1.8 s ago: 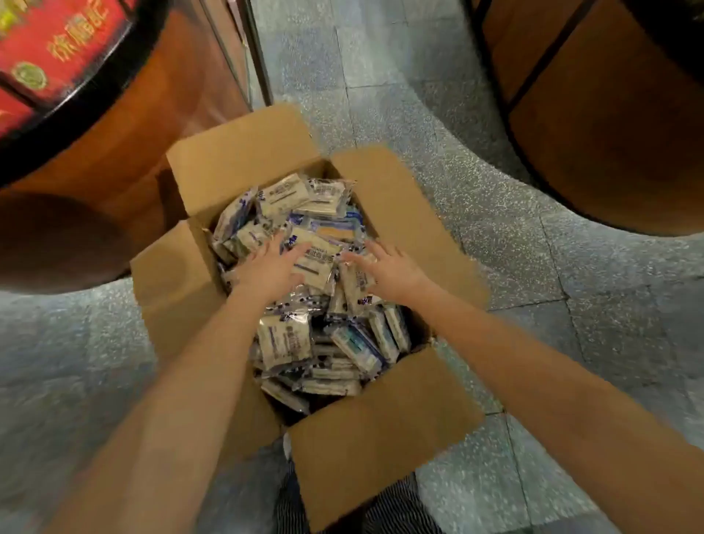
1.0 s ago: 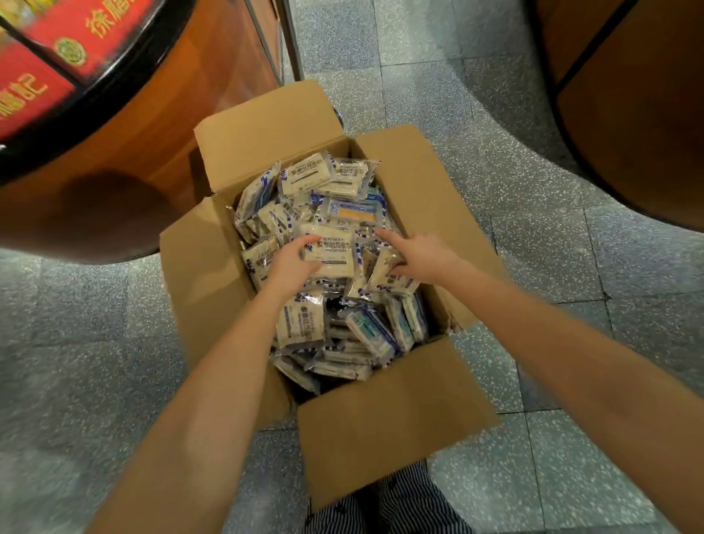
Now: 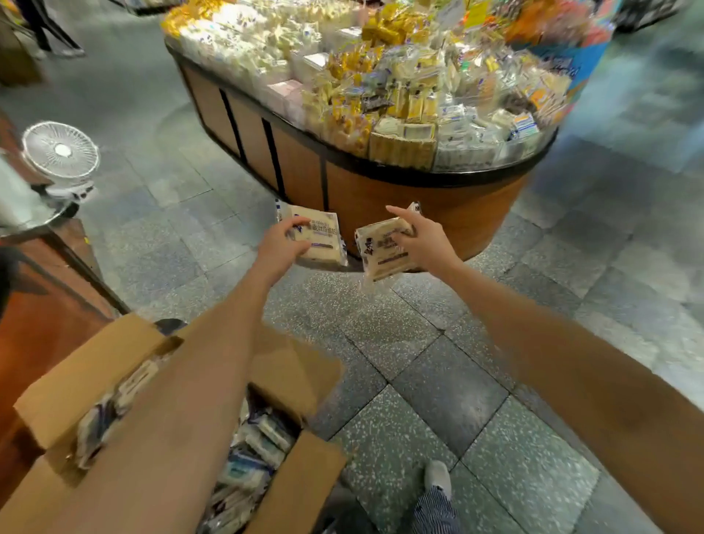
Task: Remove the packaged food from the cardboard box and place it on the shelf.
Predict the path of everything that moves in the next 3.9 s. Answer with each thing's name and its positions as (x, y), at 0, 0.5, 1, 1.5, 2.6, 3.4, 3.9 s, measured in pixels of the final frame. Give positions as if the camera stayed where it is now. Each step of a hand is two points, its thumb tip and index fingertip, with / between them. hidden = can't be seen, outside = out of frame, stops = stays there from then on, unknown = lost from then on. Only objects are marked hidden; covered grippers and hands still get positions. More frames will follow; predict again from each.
beige wrapped bread packet: (313, 233) (381, 135) (311, 79) (273, 39) (294, 3) outside (357, 11)
beige wrapped bread packet: (385, 247) (446, 145) (367, 83) (314, 46) (322, 8) (356, 3) (369, 14)
left hand: (306, 246)/(312, 223) (378, 140)/(375, 123) (308, 81)/(306, 68) (268, 40)/(267, 30) (290, 4)/outside (341, 2)/outside (356, 17)/(358, 2)
right hand: (396, 236)/(388, 208) (457, 137)/(457, 114) (374, 75)/(376, 60) (319, 41)/(320, 28) (324, 10)/outside (360, 9)/outside (372, 21)/(378, 15)

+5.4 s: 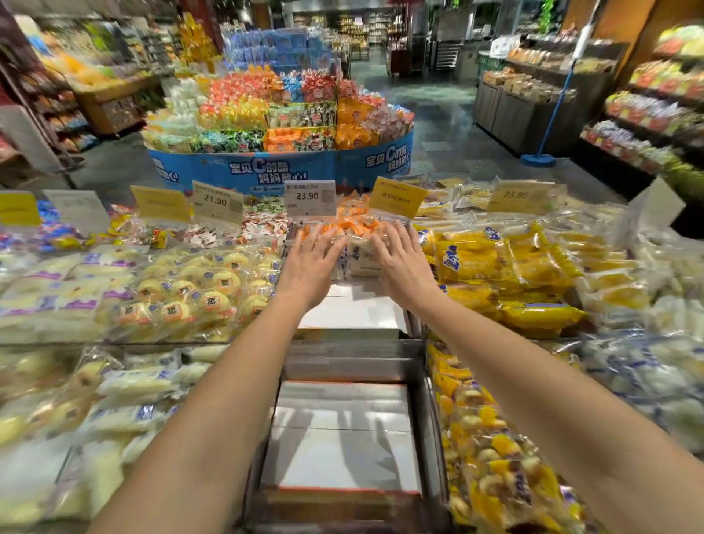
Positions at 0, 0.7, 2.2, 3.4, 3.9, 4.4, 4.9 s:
beige wrapped bread packet: (337, 262) (314, 257) stops
left hand: (326, 270)/(344, 228) (539, 443)/(565, 373) unknown
right hand: (385, 265)/(376, 226) (612, 509)/(650, 441) unknown

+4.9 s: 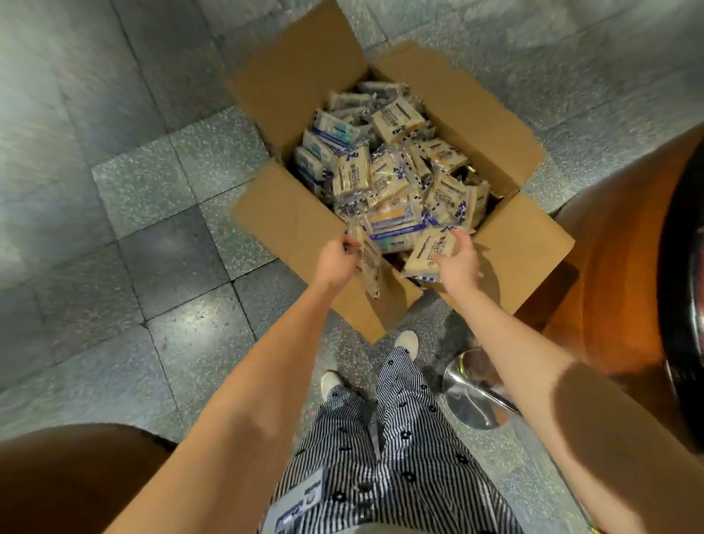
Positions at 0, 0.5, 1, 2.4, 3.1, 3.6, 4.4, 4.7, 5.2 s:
beige wrapped bread packet: (366, 260) (215, 212) outside hidden hidden hidden hidden hidden hidden
beige wrapped bread packet: (430, 253) (329, 204) (29, 268) hidden hidden hidden hidden hidden hidden
left hand: (352, 253)/(356, 247) (223, 221)/(193, 214) outside unknown
right hand: (434, 255)/(452, 230) (329, 211)/(334, 165) (41, 281)/outside unknown

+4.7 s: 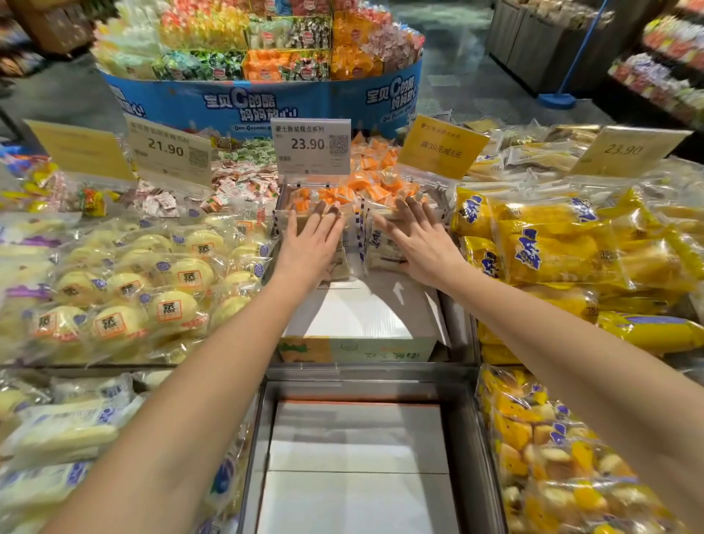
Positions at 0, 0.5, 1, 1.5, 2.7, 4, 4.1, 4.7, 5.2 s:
left hand: (325, 269)/(338, 210) (305, 250)/(349, 201) (381, 282)/(411, 206) outside/(668, 455) unknown
right hand: (407, 246)/(377, 207) (401, 246)/(374, 201) (464, 289)/(465, 219) outside unknown

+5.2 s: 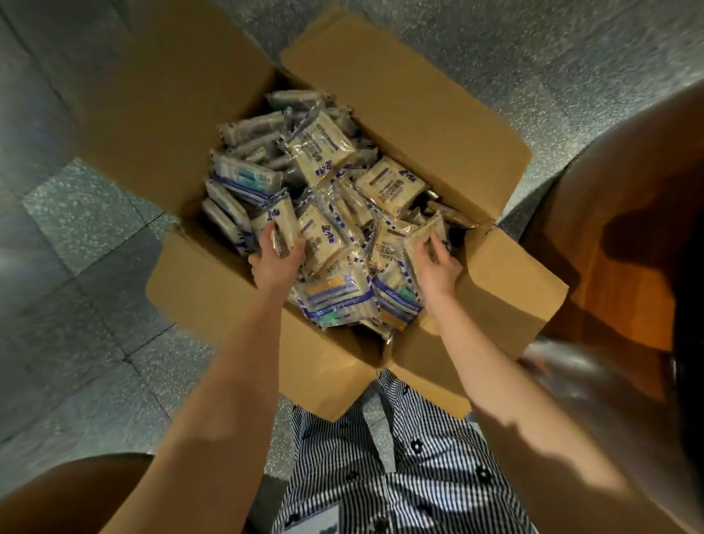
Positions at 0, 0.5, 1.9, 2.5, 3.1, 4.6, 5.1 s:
beige wrapped bread packet: (280, 224) (265, 251) outside outside outside outside outside
beige wrapped bread packet: (426, 244) (406, 254) outside outside outside outside outside
left hand: (304, 237)/(272, 223) (292, 268)/(247, 244) outside outside outside outside outside
right hand: (417, 245)/(427, 237) (397, 279)/(424, 251) outside outside outside outside outside

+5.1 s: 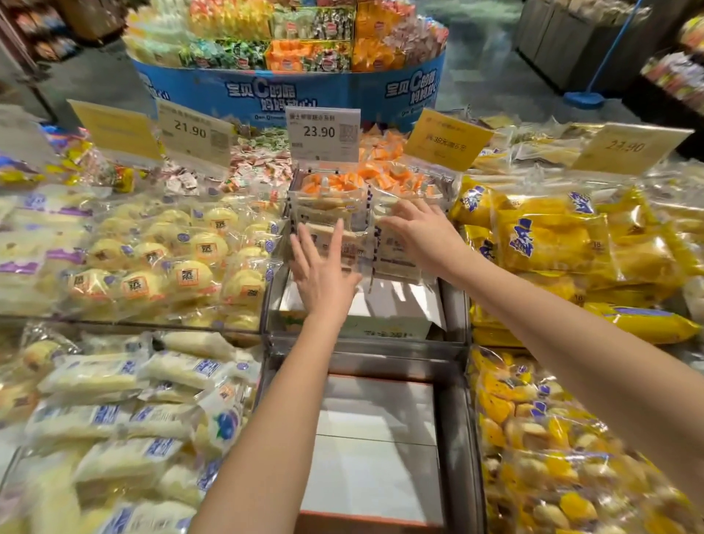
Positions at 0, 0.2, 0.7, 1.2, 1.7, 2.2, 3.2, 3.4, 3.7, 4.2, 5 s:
beige wrapped bread packet: (336, 247) (329, 242) (324, 231) (318, 234) (318, 234) (318, 234) hidden hidden hidden hidden hidden
left hand: (357, 272)/(336, 218) (350, 265)/(337, 218) (346, 257)/(325, 202) (394, 288)/(382, 217) outside outside unknown
right hand: (404, 234)/(380, 211) (395, 267)/(379, 223) (397, 261)/(375, 221) (451, 293)/(459, 220) outside outside unknown

